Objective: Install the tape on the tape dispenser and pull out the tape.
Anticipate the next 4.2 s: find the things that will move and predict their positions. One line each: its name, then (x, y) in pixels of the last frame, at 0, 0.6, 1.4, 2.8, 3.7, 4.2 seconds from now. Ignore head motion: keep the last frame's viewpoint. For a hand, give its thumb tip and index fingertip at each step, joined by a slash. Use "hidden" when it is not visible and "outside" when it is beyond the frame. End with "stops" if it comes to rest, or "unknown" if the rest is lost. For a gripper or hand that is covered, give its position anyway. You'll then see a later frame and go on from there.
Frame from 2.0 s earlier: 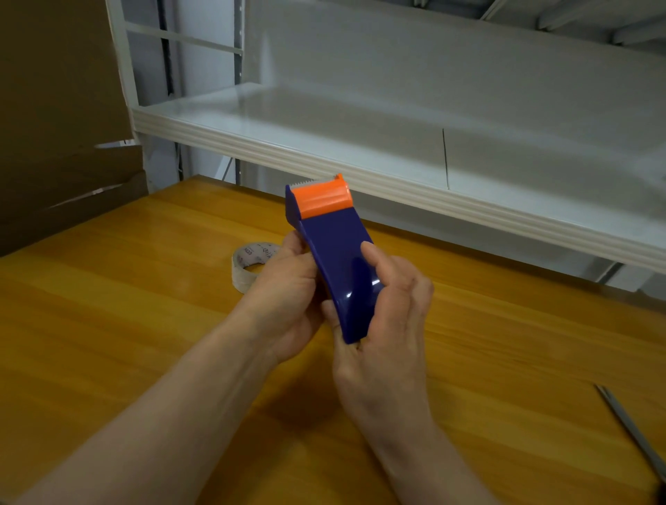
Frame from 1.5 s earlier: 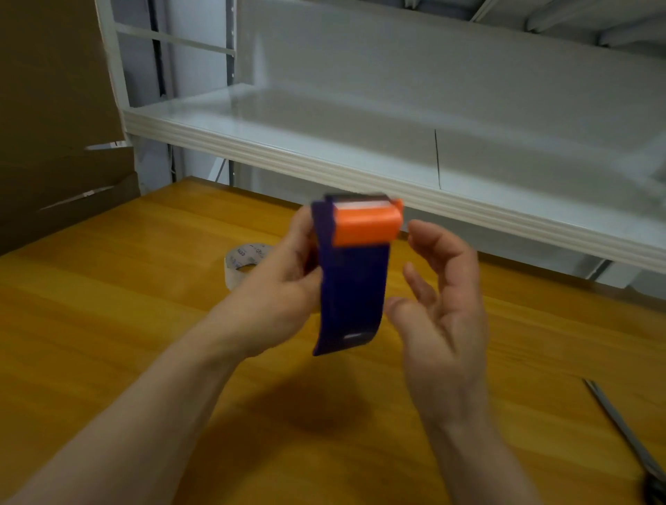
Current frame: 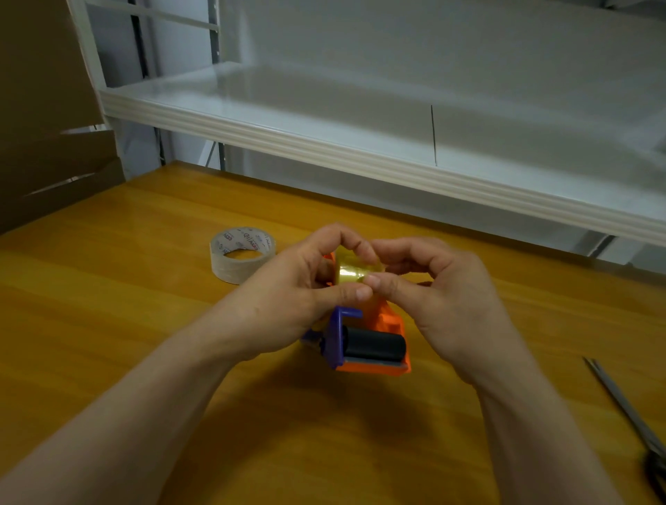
blue and orange tape dispenser with tape roll: (360, 314) (374, 321) (393, 316) (368, 270) (359, 256) (372, 239)
left hand: (371, 288)/(372, 260) (384, 271)/(369, 208) (406, 378)/(424, 262) (394, 285)/(397, 239) (386, 267)/(375, 227) (391, 278)/(389, 232)
right hand: (364, 276)/(363, 248) (379, 255)/(382, 261) (412, 250)/(415, 256) (385, 210)/(392, 214) (371, 193)/(379, 194) (397, 169)/(411, 162)

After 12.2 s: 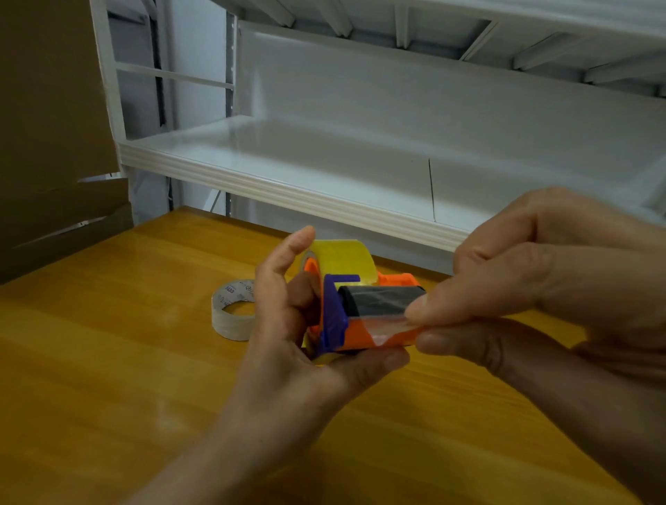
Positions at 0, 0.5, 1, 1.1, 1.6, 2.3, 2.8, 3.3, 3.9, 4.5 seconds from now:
blue and orange tape dispenser with tape roll: hidden hidden hidden (330, 306) (348, 313) (407, 289) (416, 292) (417, 320) (409, 339) (404, 339)

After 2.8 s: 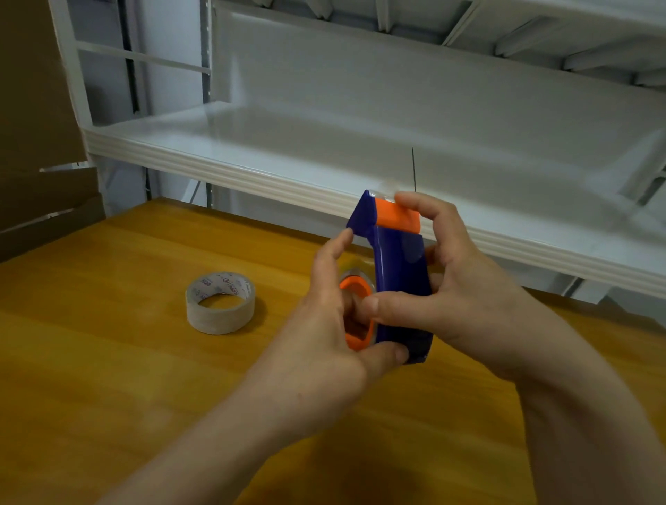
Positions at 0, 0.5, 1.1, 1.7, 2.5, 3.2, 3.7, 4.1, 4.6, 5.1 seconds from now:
blue and orange tape dispenser with tape roll: (390, 281) (392, 309) (385, 328) (381, 329) (358, 300) (393, 308) (391, 318) (389, 326) (385, 328) (377, 339)
left hand: (416, 351)/(357, 210) (400, 351)/(352, 240) (400, 353)/(347, 267) (400, 357)/(350, 269) (385, 345)/(334, 261) (322, 299)/(314, 270) (312, 300)/(318, 307) (298, 296)/(294, 286) (297, 284)/(298, 289) (295, 290)/(296, 300)
right hand: (362, 315)/(391, 191) (355, 300)/(374, 219) (353, 299)/(357, 240) (348, 303)/(360, 236) (328, 308)/(355, 236) (385, 303)/(387, 268) (404, 315)/(387, 274) (406, 332)/(383, 290) (380, 341)/(368, 301) (369, 345)/(356, 311)

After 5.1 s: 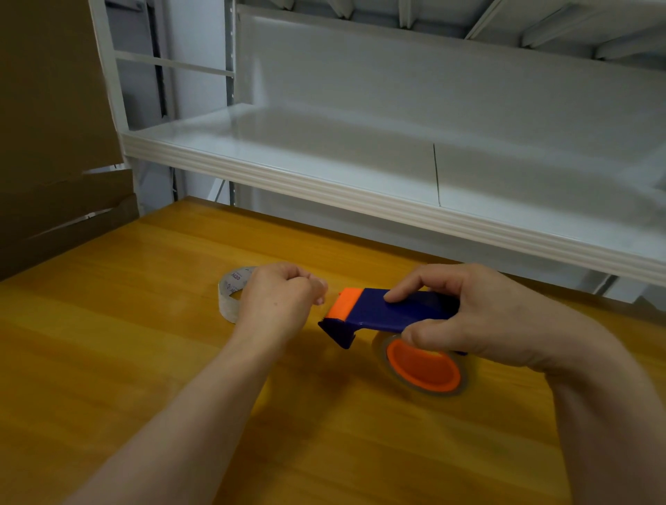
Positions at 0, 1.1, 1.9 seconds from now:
blue and orange tape dispenser with tape roll: (406, 329) (382, 346) (382, 347)
left hand: (322, 284)/(324, 293) (319, 308)/(322, 316) (304, 254)/(311, 268)
right hand: (398, 335)/(385, 302) (356, 324)/(362, 317) (351, 323)/(356, 316)

